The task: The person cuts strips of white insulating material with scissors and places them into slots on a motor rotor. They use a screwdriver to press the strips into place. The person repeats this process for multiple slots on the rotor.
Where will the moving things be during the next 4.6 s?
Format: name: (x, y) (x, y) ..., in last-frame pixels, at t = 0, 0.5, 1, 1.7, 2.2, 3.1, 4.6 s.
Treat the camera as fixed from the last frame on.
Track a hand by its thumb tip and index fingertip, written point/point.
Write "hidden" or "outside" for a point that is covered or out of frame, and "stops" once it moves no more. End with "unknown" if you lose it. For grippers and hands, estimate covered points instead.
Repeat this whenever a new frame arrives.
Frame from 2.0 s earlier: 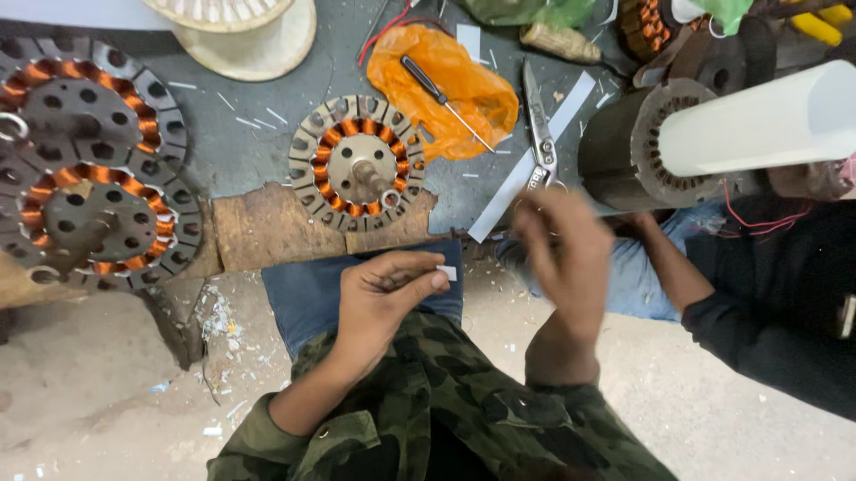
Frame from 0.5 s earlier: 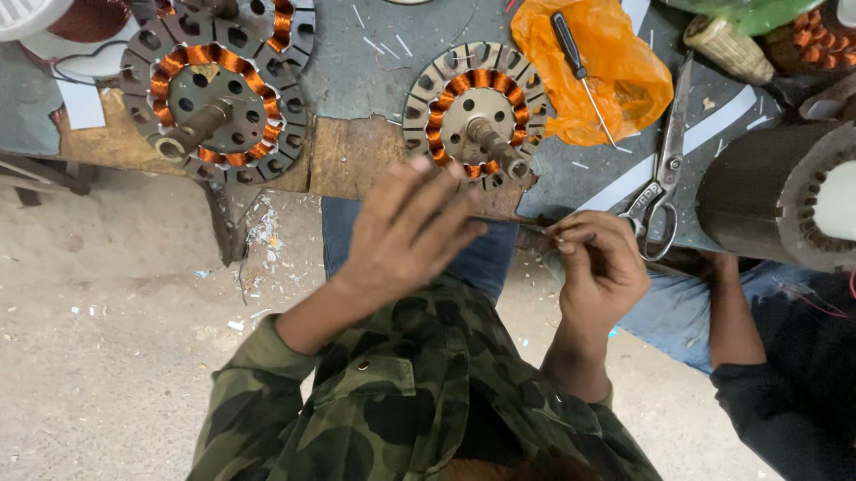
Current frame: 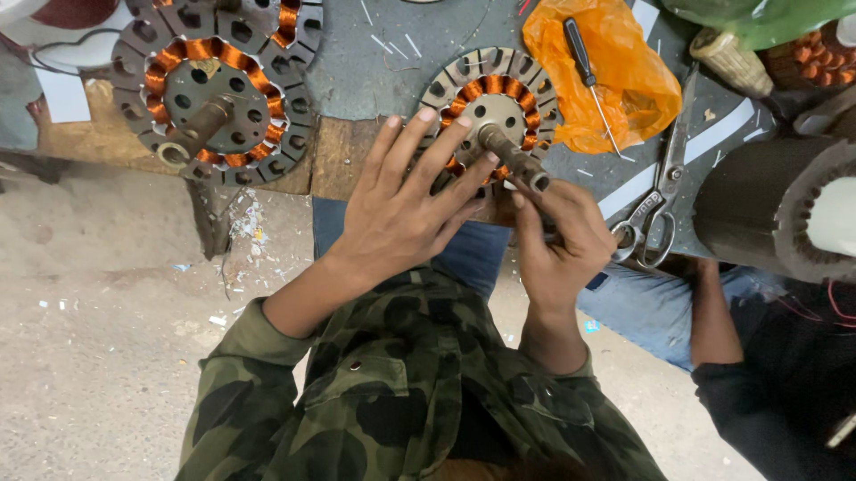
copper-wound rotor with shiny face: (487, 123) (486, 119) (489, 118) (487, 130) (501, 129) (375, 56) (344, 46)
small white insulation piece: (510, 186) (501, 166) (504, 165) hidden hidden hidden hidden
left hand: (478, 203)/(488, 157) (476, 199)/(492, 150) (480, 201)/(491, 151) (473, 190)/(465, 135) (482, 163)/(517, 130) (395, 84)/(404, 45) (482, 164)/(491, 156)
right hand: (521, 195)/(532, 182) (501, 182)/(509, 167) (502, 183)/(509, 171) (491, 203)/(511, 178) (457, 213)/(458, 205) (460, 198)/(468, 193) unknown

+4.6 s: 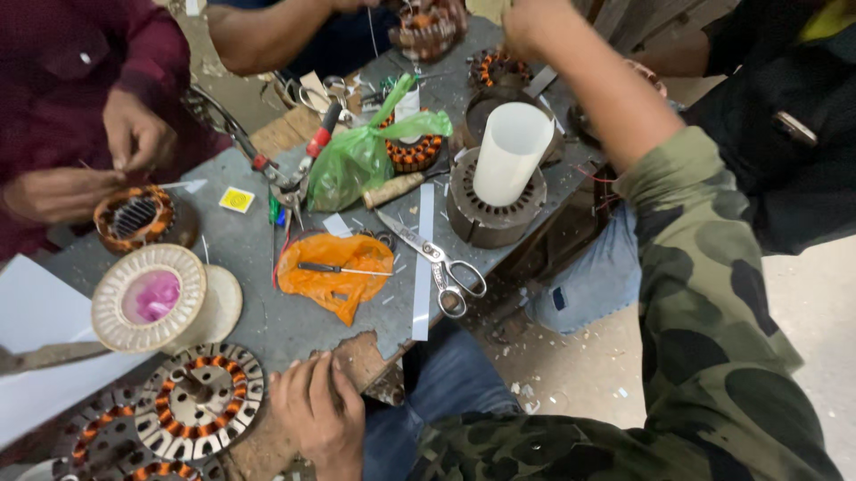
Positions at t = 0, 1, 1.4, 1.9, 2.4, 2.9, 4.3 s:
copper-wound rotor with white rim markings: (499, 68) (508, 23) outside (426, 392) (353, 368) (334, 377) (333, 370)
black-handled screwdriver: (341, 270) (341, 270) (341, 270) (341, 270) (341, 270) (341, 270) (428, 280)
left hand: (332, 360)/(323, 355) (336, 356)/(330, 349) (344, 366)/(333, 358) (411, 412)/(385, 327) (364, 374)/(332, 371) (354, 385)/(303, 375) (362, 383)/(322, 349)

